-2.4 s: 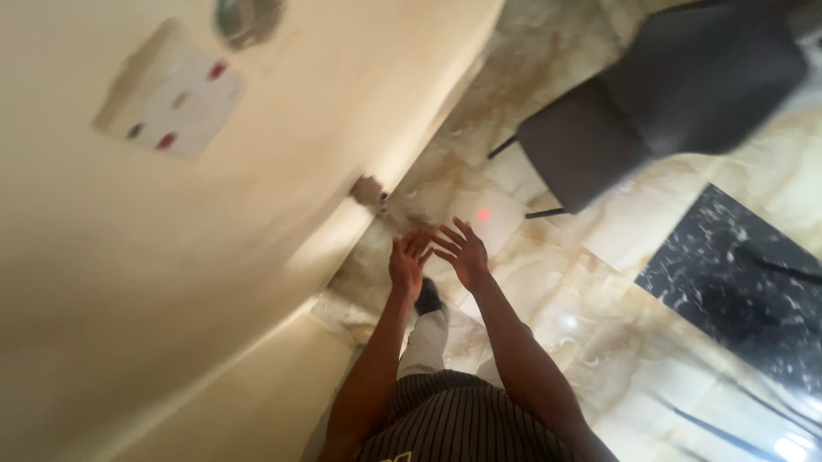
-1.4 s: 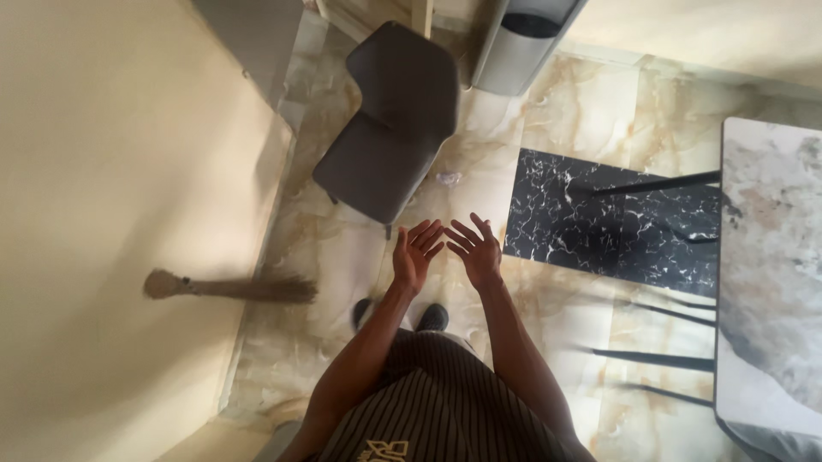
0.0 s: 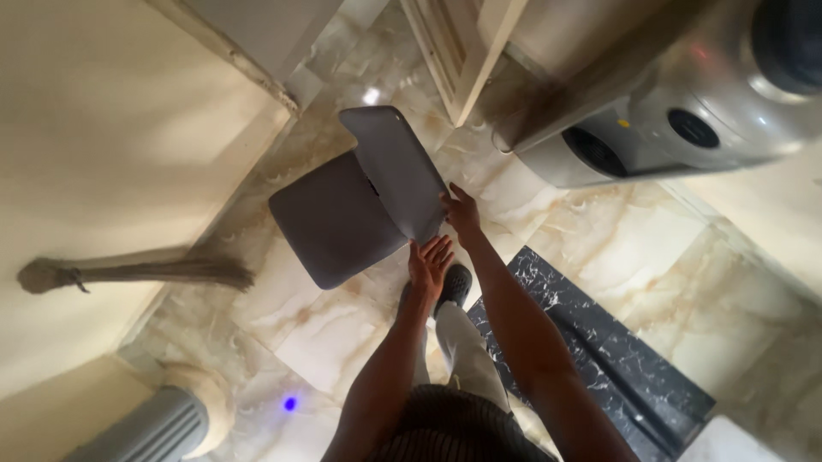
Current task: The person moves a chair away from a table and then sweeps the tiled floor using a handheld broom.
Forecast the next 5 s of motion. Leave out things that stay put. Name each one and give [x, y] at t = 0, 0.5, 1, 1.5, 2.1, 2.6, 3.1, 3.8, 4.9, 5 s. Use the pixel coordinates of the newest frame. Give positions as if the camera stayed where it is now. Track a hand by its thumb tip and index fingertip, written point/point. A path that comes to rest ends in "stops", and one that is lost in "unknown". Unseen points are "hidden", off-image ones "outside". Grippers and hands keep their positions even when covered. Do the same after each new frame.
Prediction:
gray dining chair: [362, 195] [349, 200] [359, 212] [427, 238] [475, 316] [500, 406] [511, 454] outside outside outside
left hand: [409, 242]/[438, 236] [411, 245]/[438, 243] [397, 272]/[404, 264] [403, 310]/[412, 303] [409, 362]/[411, 354] [430, 423]/[437, 392] [456, 446]/[468, 429] [528, 452]/[536, 438] [611, 437]/[609, 419] [601, 448]/[618, 410]
right hand: [441, 196]/[448, 185] [424, 210]/[417, 190] [409, 264]/[413, 240] [521, 294]/[545, 280] [522, 401]/[530, 389] outside outside outside outside outside

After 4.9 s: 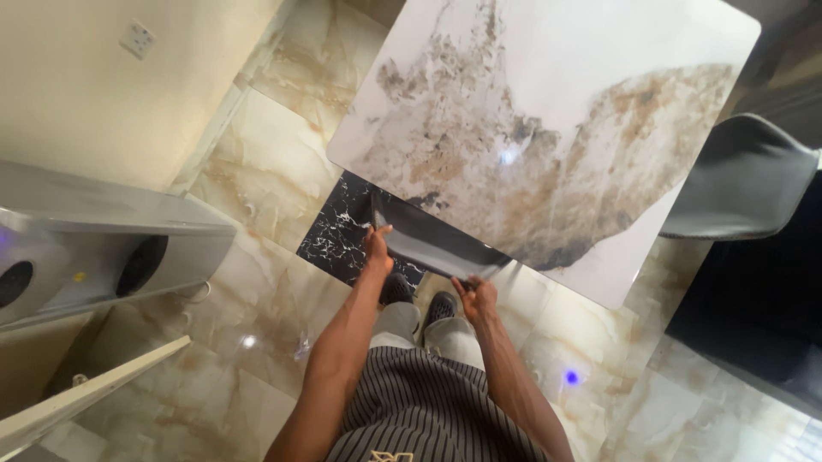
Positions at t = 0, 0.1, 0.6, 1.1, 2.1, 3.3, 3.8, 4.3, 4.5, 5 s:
gray dining chair: [430, 244] [433, 239] [418, 221] stops
left hand: [390, 229]/[386, 220] [401, 238]/[372, 217] [386, 245]/[376, 230] [367, 262]/[377, 229] outside/[361, 421] outside outside outside outside outside
right hand: [472, 273]/[471, 271] [467, 274]/[471, 266] [456, 261]/[469, 252] [458, 216]/[450, 199] [396, 357]/[379, 345] outside outside outside outside outside

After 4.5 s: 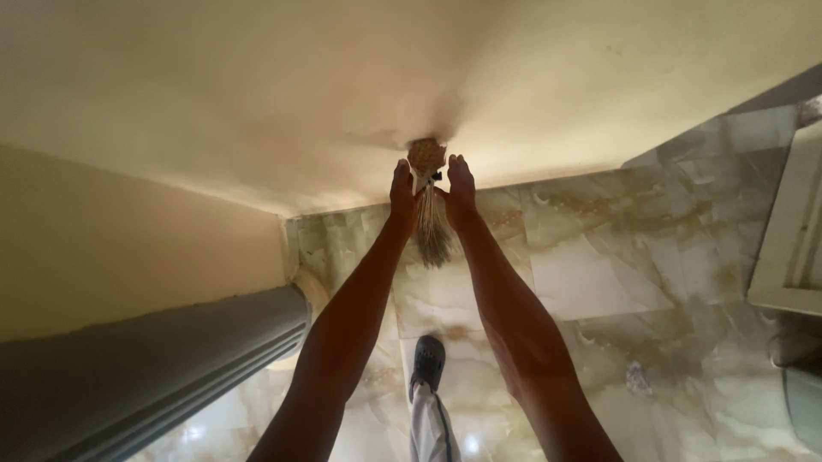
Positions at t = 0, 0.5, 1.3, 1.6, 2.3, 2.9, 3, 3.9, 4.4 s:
handheld straw broom: [429, 199] [424, 264] [390, 388] [351, 417] [404, 382] [426, 381] [424, 380] [389, 378] [414, 363]
left hand: [402, 162]/[404, 156] [397, 266]/[406, 269] outside/[358, 459] outside outside outside/[345, 456] outside/[349, 454] outside/[361, 454] [343, 444]/[360, 434]
right hand: [454, 162]/[460, 155] [447, 264]/[438, 272] outside outside outside outside/[424, 459] outside outside outside/[419, 433]

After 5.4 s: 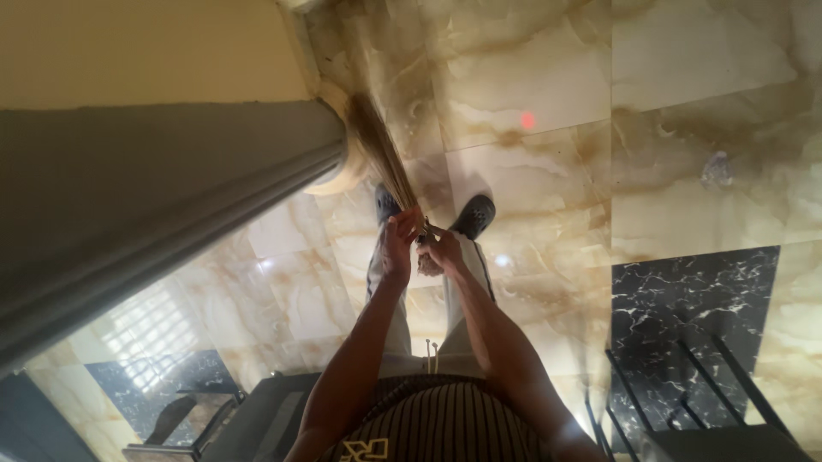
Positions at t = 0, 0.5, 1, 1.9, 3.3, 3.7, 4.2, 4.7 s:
handheld straw broom: [397, 180] [399, 128] [359, 103] [357, 95] [327, 119] [344, 100] [341, 103] [337, 97]
left hand: [388, 220]/[410, 211] [348, 189]/[370, 187] [311, 166]/[334, 165] [313, 148]/[338, 150] [294, 159]/[322, 148] stops
right hand: [421, 251]/[428, 227] [394, 222]/[400, 205] [355, 194]/[359, 183] [366, 168]/[369, 163] [364, 189]/[374, 172] [365, 174]/[375, 159] [371, 177]/[373, 161] [365, 165]/[366, 158]

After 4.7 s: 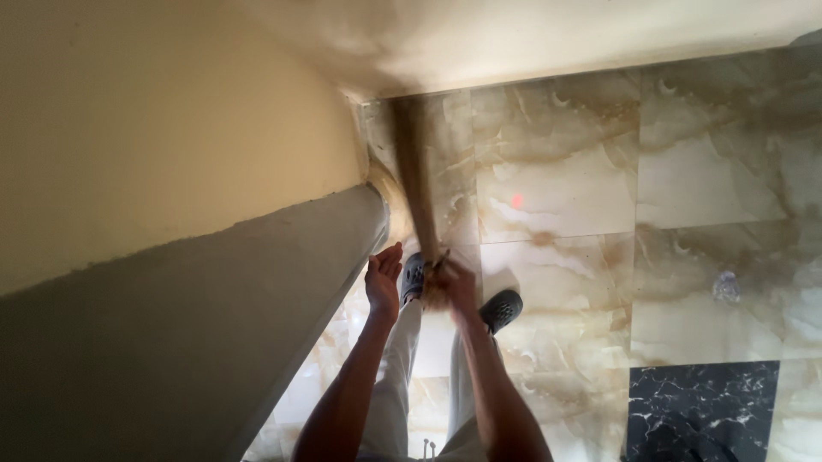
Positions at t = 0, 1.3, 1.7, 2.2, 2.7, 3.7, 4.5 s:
handheld straw broom: [419, 199] [478, 198] [414, 240] [469, 214] [515, 199] [465, 253] [487, 257]
left hand: [370, 258]/[392, 249] [397, 262]/[418, 258] [401, 264]/[422, 261] [407, 263]/[429, 261] [409, 262]/[430, 260] [427, 281]/[444, 281] [468, 286]/[482, 288]
right hand: [440, 268]/[438, 260] [470, 278]/[482, 258] [432, 309]/[429, 304] [455, 309]/[467, 289] [492, 269]/[503, 254] [462, 347]/[463, 341] [477, 347]/[484, 329]

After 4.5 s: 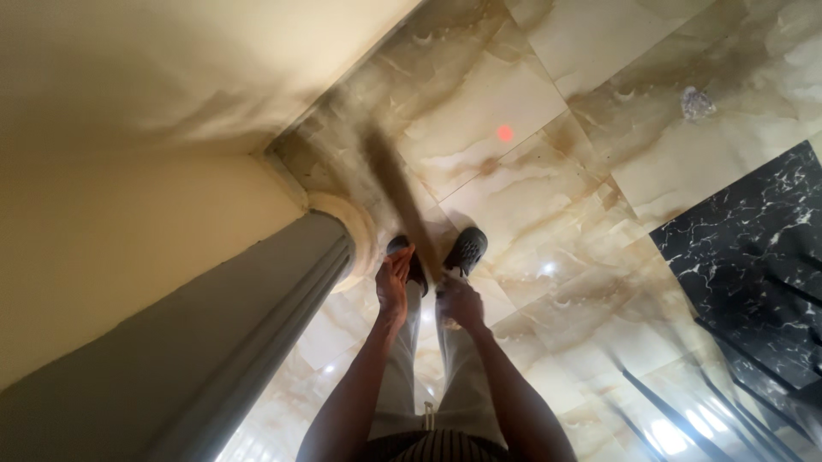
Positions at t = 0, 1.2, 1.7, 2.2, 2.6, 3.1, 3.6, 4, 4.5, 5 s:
handheld straw broom: [411, 218] [466, 133] [417, 136] [425, 132] [422, 126] [408, 136] [479, 108] [459, 186] [470, 195] [535, 186]
left hand: [383, 257]/[405, 250] [401, 220]/[422, 213] [387, 189]/[407, 188] [382, 181]/[404, 181] [378, 181]/[400, 182] [376, 184]/[398, 187] [383, 185]/[406, 188] [401, 197]/[422, 201] [431, 220]/[451, 223] [448, 247]/[465, 242]
right hand: [443, 298]/[443, 279] [475, 215]/[480, 197] [436, 207]/[441, 204] [433, 220]/[439, 205] [430, 207]/[440, 196] [418, 226]/[427, 208] [468, 199]/[480, 185] [455, 254]/[460, 258] [478, 280]/[486, 274] [525, 272]/[537, 253]

